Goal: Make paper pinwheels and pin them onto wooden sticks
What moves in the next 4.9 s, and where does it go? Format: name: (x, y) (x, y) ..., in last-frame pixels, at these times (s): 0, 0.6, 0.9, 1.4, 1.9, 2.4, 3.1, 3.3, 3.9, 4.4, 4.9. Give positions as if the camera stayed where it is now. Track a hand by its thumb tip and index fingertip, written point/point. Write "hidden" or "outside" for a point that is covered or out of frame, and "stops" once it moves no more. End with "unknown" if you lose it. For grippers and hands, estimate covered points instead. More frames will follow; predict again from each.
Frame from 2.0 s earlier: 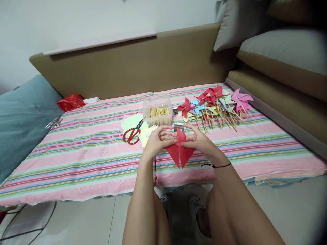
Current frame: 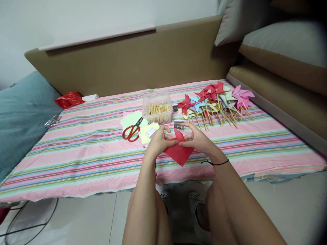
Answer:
red paper pinwheel: (180, 148) (180, 148) (180, 146) (180, 132) (178, 132) (179, 133) (179, 133) (181, 131) stops
left hand: (180, 142)/(170, 134) (180, 142)/(169, 133) (181, 139)/(170, 132) (182, 129)/(170, 124) (178, 128)/(165, 122) (179, 130)/(167, 122) (179, 130)/(166, 123) (171, 125)/(162, 123) (170, 120)/(167, 125) (168, 121)/(168, 126) (175, 127)/(173, 126)
right hand: (178, 144)/(179, 126) (179, 143)/(180, 126) (179, 142)/(181, 125) (182, 128)/(192, 118) (181, 129)/(191, 118) (180, 130)/(191, 118) (181, 131)/(191, 117) (184, 128)/(195, 116) stops

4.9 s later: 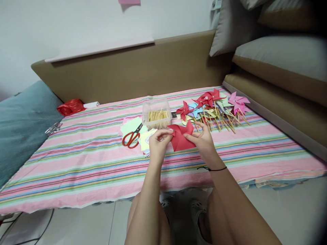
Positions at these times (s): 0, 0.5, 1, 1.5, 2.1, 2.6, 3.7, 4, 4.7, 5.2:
left hand: (175, 134)/(172, 133) (174, 131)/(172, 128) (179, 133)/(177, 132) (175, 130)/(174, 131) (182, 135)/(168, 132) (183, 136)/(168, 133) (182, 136)/(167, 133) (182, 136)/(168, 132) (182, 136)/(166, 132) (180, 135)/(164, 132)

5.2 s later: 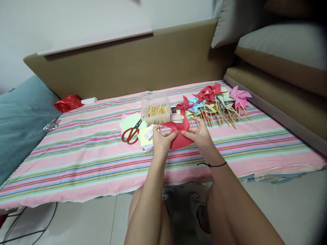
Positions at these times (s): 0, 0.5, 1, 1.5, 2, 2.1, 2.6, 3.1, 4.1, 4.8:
red paper pinwheel: (179, 133) (180, 135) (179, 139) (176, 135) (165, 127) (166, 127) (172, 126) (174, 126) (176, 126) (177, 126)
left hand: (180, 130)/(163, 127) (180, 132)/(166, 127) (179, 137)/(166, 127) (175, 134)/(160, 127) (162, 125)/(148, 127) (163, 126)/(149, 127) (170, 127)/(154, 127) (172, 127)/(156, 126) (175, 128)/(158, 128) (176, 127)/(160, 127)
right hand: (181, 130)/(191, 118) (181, 131)/(191, 117) (180, 136)/(187, 120) (184, 127)/(191, 118) (177, 136)/(174, 134) (175, 138)/(172, 135) (178, 130)/(178, 130) (177, 129)/(179, 127) (178, 128)/(181, 128) (180, 126)/(199, 121)

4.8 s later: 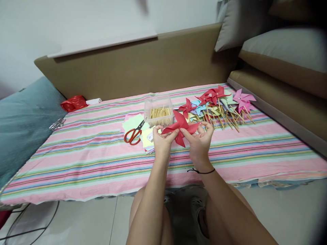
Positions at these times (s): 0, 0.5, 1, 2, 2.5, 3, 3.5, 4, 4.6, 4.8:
red paper pinwheel: (180, 128) (181, 128) (178, 131) (182, 136) (181, 134) (151, 126) (154, 125) (157, 125) stops
left hand: (179, 129)/(163, 129) (180, 129)/(163, 128) (177, 131)/(161, 128) (184, 137)/(169, 128) (181, 135)/(165, 127) (150, 126)/(137, 128) (152, 125)/(141, 126) (154, 126)/(142, 127) stops
right hand: (183, 128)/(202, 124) (184, 128)/(202, 122) (189, 125)/(197, 117) (184, 137)/(192, 119) (181, 135)/(191, 119) (188, 124)/(187, 126) (181, 137)/(179, 138) stops

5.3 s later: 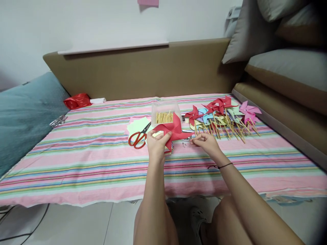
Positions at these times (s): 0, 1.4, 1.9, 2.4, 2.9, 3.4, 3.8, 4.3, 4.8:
red paper pinwheel: (173, 131) (186, 136) (189, 136) stops
left hand: (172, 131)/(157, 130) (187, 137)/(169, 132) (189, 138)/(171, 132) stops

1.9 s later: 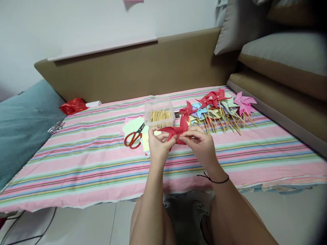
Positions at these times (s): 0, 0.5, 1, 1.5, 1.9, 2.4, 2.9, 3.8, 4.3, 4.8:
red paper pinwheel: (177, 133) (177, 133) (177, 134) (177, 134) (177, 134) (177, 134) (178, 134) (180, 136) stops
right hand: (181, 136)/(180, 137) (180, 138)/(181, 138) (180, 138)/(181, 139) (180, 138)/(181, 139) (180, 138)/(182, 139) (180, 137)/(181, 138) (179, 137)/(183, 137) (181, 138)/(192, 122) stops

